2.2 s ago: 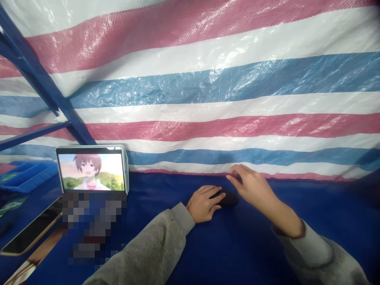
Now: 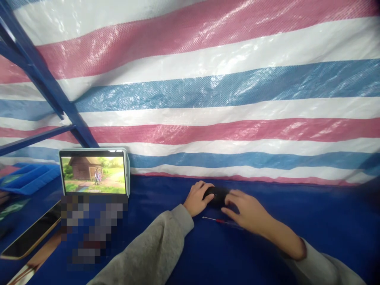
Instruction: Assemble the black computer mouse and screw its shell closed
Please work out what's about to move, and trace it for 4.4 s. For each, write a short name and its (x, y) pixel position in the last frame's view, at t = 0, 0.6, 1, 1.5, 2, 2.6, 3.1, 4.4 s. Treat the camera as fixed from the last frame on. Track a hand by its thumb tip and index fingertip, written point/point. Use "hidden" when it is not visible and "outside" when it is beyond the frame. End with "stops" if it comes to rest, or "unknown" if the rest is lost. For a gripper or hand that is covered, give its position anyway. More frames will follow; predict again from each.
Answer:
black mouse base: (216, 196) (217, 199) (218, 201) (218, 204) (218, 208) (223, 209) stops
black mouse top shell: (216, 199) (219, 200) (220, 200) (220, 193) (216, 190) (218, 190) (217, 184) (217, 184)
small green and brown circuit board: hidden hidden hidden (218, 204) (218, 204) (219, 205) (221, 193) (221, 190)
left hand: (214, 195)/(215, 188) (218, 213)/(217, 187) (215, 213)/(216, 187) (215, 200)/(215, 185) (205, 188)/(207, 178) (215, 207)/(218, 200) (217, 196)/(219, 189) (215, 195)/(215, 184)
right hand: (226, 208)/(227, 207) (222, 207)/(219, 191) (222, 208)/(219, 192) (226, 196)/(223, 186) (229, 193)/(224, 185) (229, 193)/(224, 188) (225, 199)/(223, 185) (229, 195)/(227, 187)

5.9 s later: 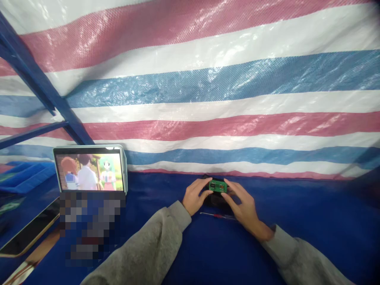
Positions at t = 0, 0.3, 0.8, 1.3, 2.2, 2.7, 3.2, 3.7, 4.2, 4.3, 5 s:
black mouse top shell: (214, 178) (214, 178) (214, 178) (214, 178) (214, 178) (215, 183) (215, 184) (213, 184) (218, 187) (218, 188) (217, 193)
small green and brown circuit board: (218, 186) (217, 187) (216, 188) (218, 188) (219, 193) (216, 197) (216, 199) (216, 199) (216, 199) (216, 199) hidden
left hand: (212, 191)/(213, 179) (212, 192)/(213, 181) (212, 192)/(212, 182) (214, 195)/(216, 183) (216, 196)/(217, 188) (212, 199)/(212, 193) (213, 202)/(212, 195) (212, 200)/(212, 194) (212, 195)/(210, 178) (214, 197)/(212, 178) (215, 200)/(214, 181)
right hand: (225, 194)/(223, 181) (226, 195)/(220, 188) (226, 195)/(221, 191) (227, 193)/(224, 189) (225, 192)/(223, 193) (232, 189)/(225, 189) (232, 189)/(226, 189) (225, 190)/(223, 186) (229, 187)/(229, 186) (230, 187)/(229, 187) (221, 200)/(220, 184)

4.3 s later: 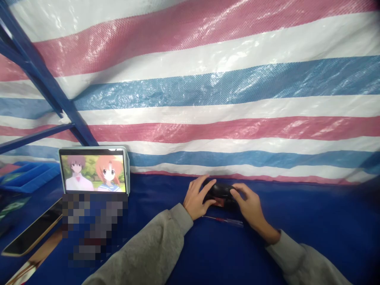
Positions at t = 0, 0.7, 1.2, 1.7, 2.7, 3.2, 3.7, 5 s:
black mouse top shell: (221, 191) (220, 196) (220, 198) (220, 199) (219, 199) (220, 199) (219, 199) (219, 196)
left hand: (216, 200)/(215, 181) (217, 203)/(216, 184) (216, 211)/(215, 183) (216, 211)/(215, 182) (215, 210)/(216, 182) (216, 210)/(216, 183) (216, 210)/(216, 183) (215, 200)/(212, 181)
right hand: (232, 190)/(231, 190) (224, 203)/(222, 187) (224, 205)/(220, 189) (223, 204)/(218, 190) (223, 205)/(217, 191) (223, 205)/(218, 192) (223, 205)/(218, 191) (224, 201)/(220, 186)

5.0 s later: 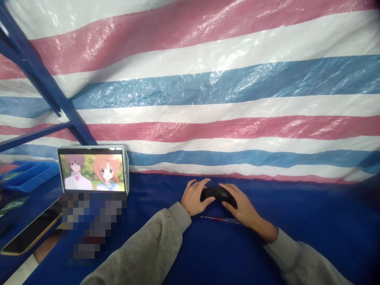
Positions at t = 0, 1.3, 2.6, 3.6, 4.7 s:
small red-handled screwdriver: (221, 219) (221, 219) (226, 181) (223, 184) (231, 176)
left hand: (214, 199)/(211, 180) (215, 198)/(219, 188) (212, 191)/(210, 191) (216, 198)/(209, 198) (217, 204)/(221, 193)
right hand: (223, 201)/(220, 185) (239, 223)/(235, 219) (230, 178)/(230, 181) (226, 183)/(224, 182) (230, 172)/(232, 177)

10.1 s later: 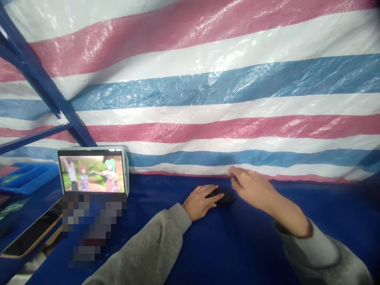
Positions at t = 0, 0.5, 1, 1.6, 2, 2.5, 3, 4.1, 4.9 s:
right hand: (236, 179)/(232, 179) (236, 178)/(235, 184) (236, 178)/(236, 185) (228, 175)/(231, 179) (230, 178)/(234, 176) (234, 178)/(230, 178) (230, 176)/(232, 178) (232, 176)/(232, 177) (226, 177)/(227, 176)

